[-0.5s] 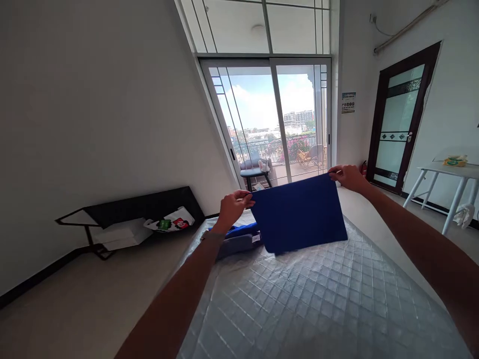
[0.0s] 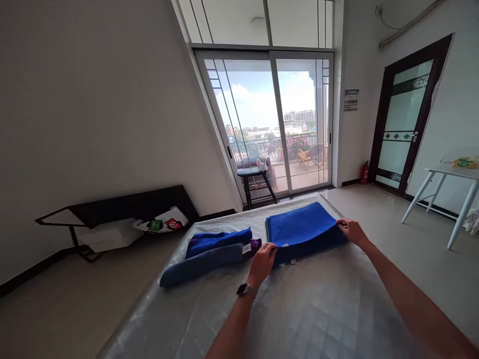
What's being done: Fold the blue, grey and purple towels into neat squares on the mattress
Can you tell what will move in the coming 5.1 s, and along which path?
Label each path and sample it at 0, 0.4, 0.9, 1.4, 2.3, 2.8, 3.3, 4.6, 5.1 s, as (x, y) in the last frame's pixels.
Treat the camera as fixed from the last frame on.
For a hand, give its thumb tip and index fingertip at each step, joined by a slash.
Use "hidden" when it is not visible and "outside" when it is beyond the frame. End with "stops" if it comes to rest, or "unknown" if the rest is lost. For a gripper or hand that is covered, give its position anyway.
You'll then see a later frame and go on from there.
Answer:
folded bright blue towel: (305, 228) (303, 228) (303, 228) (303, 229) outside hidden hidden outside outside
stack of blue and green towels: (305, 244) (305, 244) (305, 244) (304, 235) outside hidden hidden outside outside
left hand: (277, 242)/(277, 247) (275, 257)/(278, 257) (280, 262)/(281, 254) (277, 259)/(282, 253) outside unknown
right hand: (338, 223)/(334, 224) (341, 237)/(335, 235) (341, 242)/(333, 235) (342, 240)/(334, 234) (372, 344)/(354, 333) unknown

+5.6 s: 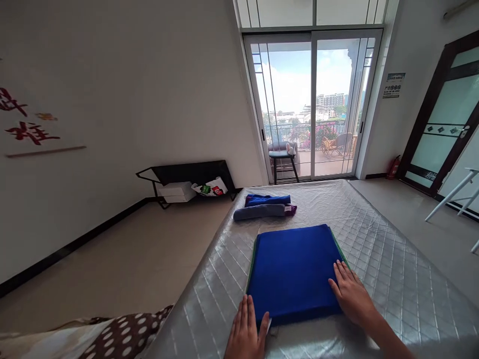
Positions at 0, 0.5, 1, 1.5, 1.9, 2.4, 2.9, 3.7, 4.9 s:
left hand: (262, 314)/(249, 292) (308, 253)/(300, 240) (267, 263)/(253, 255) (301, 235)/(294, 228) (269, 233)/(261, 228) (287, 236)/(281, 229) (293, 240)/(291, 232) (265, 293)/(263, 273) (269, 313)/(280, 302)
right hand: (327, 276)/(329, 260) (318, 255)/(321, 241) (315, 235)/(318, 226) (315, 233)/(317, 224) (314, 233)/(317, 224) (315, 233)/(317, 224) (318, 249)/(321, 237) (324, 266)/(324, 250) (330, 294)/(316, 290)

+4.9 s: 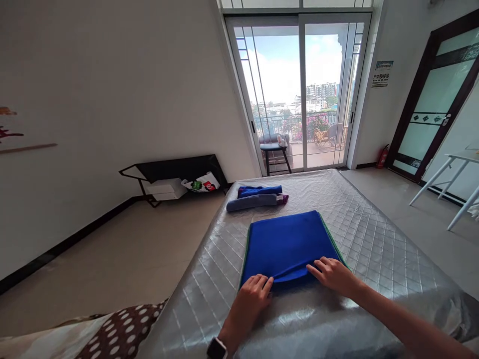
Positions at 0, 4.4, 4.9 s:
grey-blue towel: (252, 202) (251, 189) (281, 237)
left hand: (264, 290)/(274, 280) (254, 181)/(252, 181) (273, 221)/(276, 226)

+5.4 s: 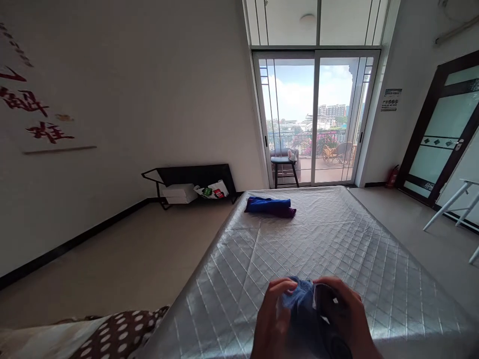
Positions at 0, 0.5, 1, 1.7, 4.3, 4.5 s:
grey-blue towel: (308, 317) (304, 324) (301, 326) (301, 316) hidden (294, 298)
left hand: (288, 306)/(296, 286) (299, 332)/(304, 319) (292, 317)/(292, 307) (297, 315)/(305, 305) unknown
right hand: (317, 292)/(312, 287) (313, 315)/(312, 303) (323, 311)/(323, 312) (299, 353)/(298, 301) unknown

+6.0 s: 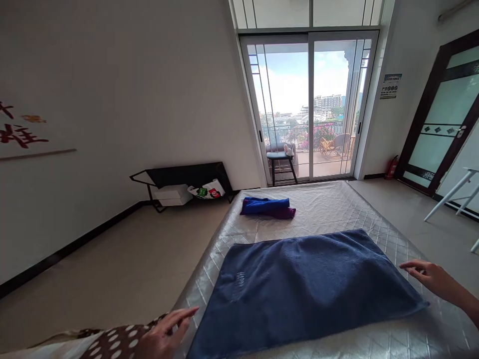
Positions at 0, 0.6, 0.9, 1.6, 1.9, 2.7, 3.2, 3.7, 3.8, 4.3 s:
grey-blue towel: (303, 286) (303, 282) (303, 281) (292, 282) stops
left hand: (192, 300)/(201, 297) (235, 252)/(234, 250) (229, 247)/(229, 249) (240, 251)/(244, 245) (247, 254)/(245, 244) stops
right hand: (400, 267)/(396, 271) (359, 228)/(359, 231) (365, 227)/(364, 225) (334, 229)/(330, 226) (266, 255)/(265, 248) (287, 252)/(286, 244) (307, 248)/(305, 238) (341, 242)/(341, 233) (348, 241)/(348, 232) (344, 240)/(343, 233)

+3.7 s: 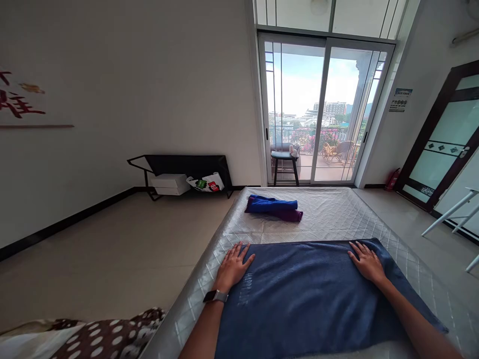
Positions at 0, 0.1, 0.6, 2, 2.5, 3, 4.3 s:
left hand: (253, 255)/(248, 243) (252, 255)/(248, 243) (253, 255)/(248, 243) (272, 263)/(269, 246) stops
right hand: (350, 252)/(349, 242) (357, 251)/(357, 241) (353, 249)/(351, 242) (326, 256)/(323, 248) (417, 293)/(414, 293) (419, 292)/(411, 285) (339, 256)/(337, 244)

